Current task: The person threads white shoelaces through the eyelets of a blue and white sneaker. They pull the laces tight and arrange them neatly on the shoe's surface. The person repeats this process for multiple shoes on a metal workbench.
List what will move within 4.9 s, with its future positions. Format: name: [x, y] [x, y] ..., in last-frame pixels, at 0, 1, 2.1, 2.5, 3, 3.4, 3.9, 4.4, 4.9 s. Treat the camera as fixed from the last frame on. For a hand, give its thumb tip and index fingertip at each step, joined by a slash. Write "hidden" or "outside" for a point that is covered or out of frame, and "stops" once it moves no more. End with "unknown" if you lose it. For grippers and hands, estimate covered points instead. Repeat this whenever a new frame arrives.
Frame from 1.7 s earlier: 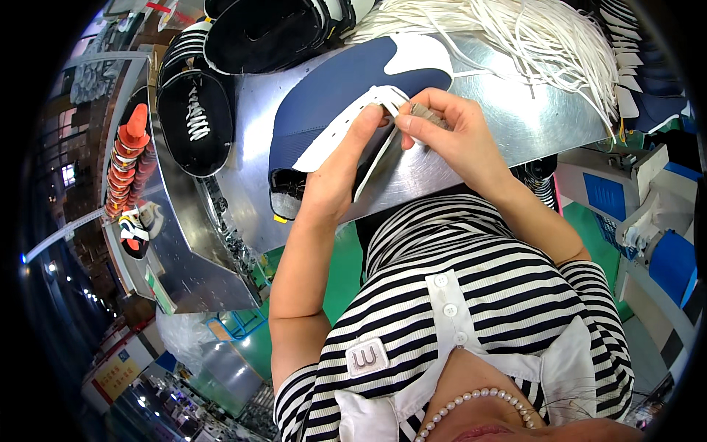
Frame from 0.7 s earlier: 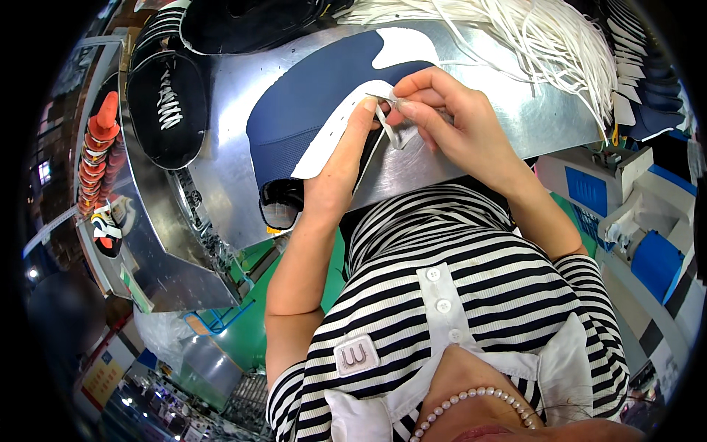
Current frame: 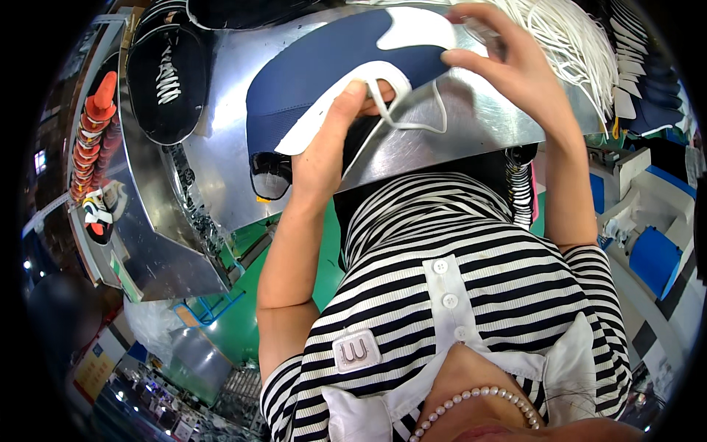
blue and white sneaker: [331, 88] [323, 75] [364, 89] [373, 86] [372, 83] [369, 88] [356, 84] [358, 90] [365, 76]
white shoelace: [398, 122] [389, 81] [399, 79] [399, 67] [408, 73] [393, 63] [422, 124] [411, 121] [329, 74]
small lacing awl with wrapped handle: hidden hidden [417, 50] [430, 58] hidden hidden hidden [467, 56] [489, 46]
left hand: [353, 85]/[381, 85] [360, 114]/[357, 94] [378, 102]/[362, 81] [396, 81]/[379, 88] [396, 78]/[377, 89] [399, 103]/[398, 83] [375, 120]/[367, 108] [365, 85]/[361, 82] [178, 136]/[178, 139]
right hand: [449, 55]/[452, 22] [387, 65]/[386, 60] [388, 60]/[386, 48] [412, 62]/[414, 47] [429, 96]/[433, 95] [401, 91]/[412, 84] [436, 63]/[444, 38] [440, 59]/[442, 46] [462, 48]/[466, 38]

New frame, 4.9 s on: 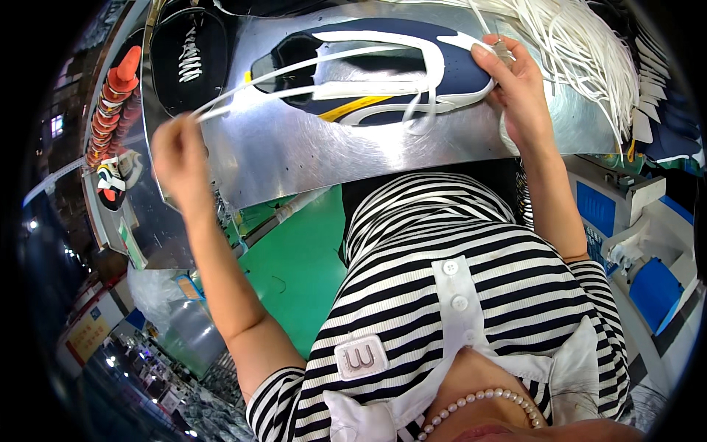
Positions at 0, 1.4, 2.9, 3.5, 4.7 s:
blue and white sneaker: [376, 73] [368, 93] [376, 97] [367, 107] [382, 99]
white shoelace: [342, 69] [417, 95] [427, 115] [322, 95] [405, 103]
small lacing awl with wrapped handle: [503, 51] [434, 70] hidden hidden hidden
left hand: [192, 119]/[191, 121] [366, 65]/[376, 93] [402, 101]/[398, 88] [132, 235]/[124, 208] [394, 132]/[384, 123]
right hand: [474, 51]/[481, 41] [412, 73]/[418, 44] [417, 56]/[413, 50] [406, 45]/[410, 42] [410, 129]/[421, 116]

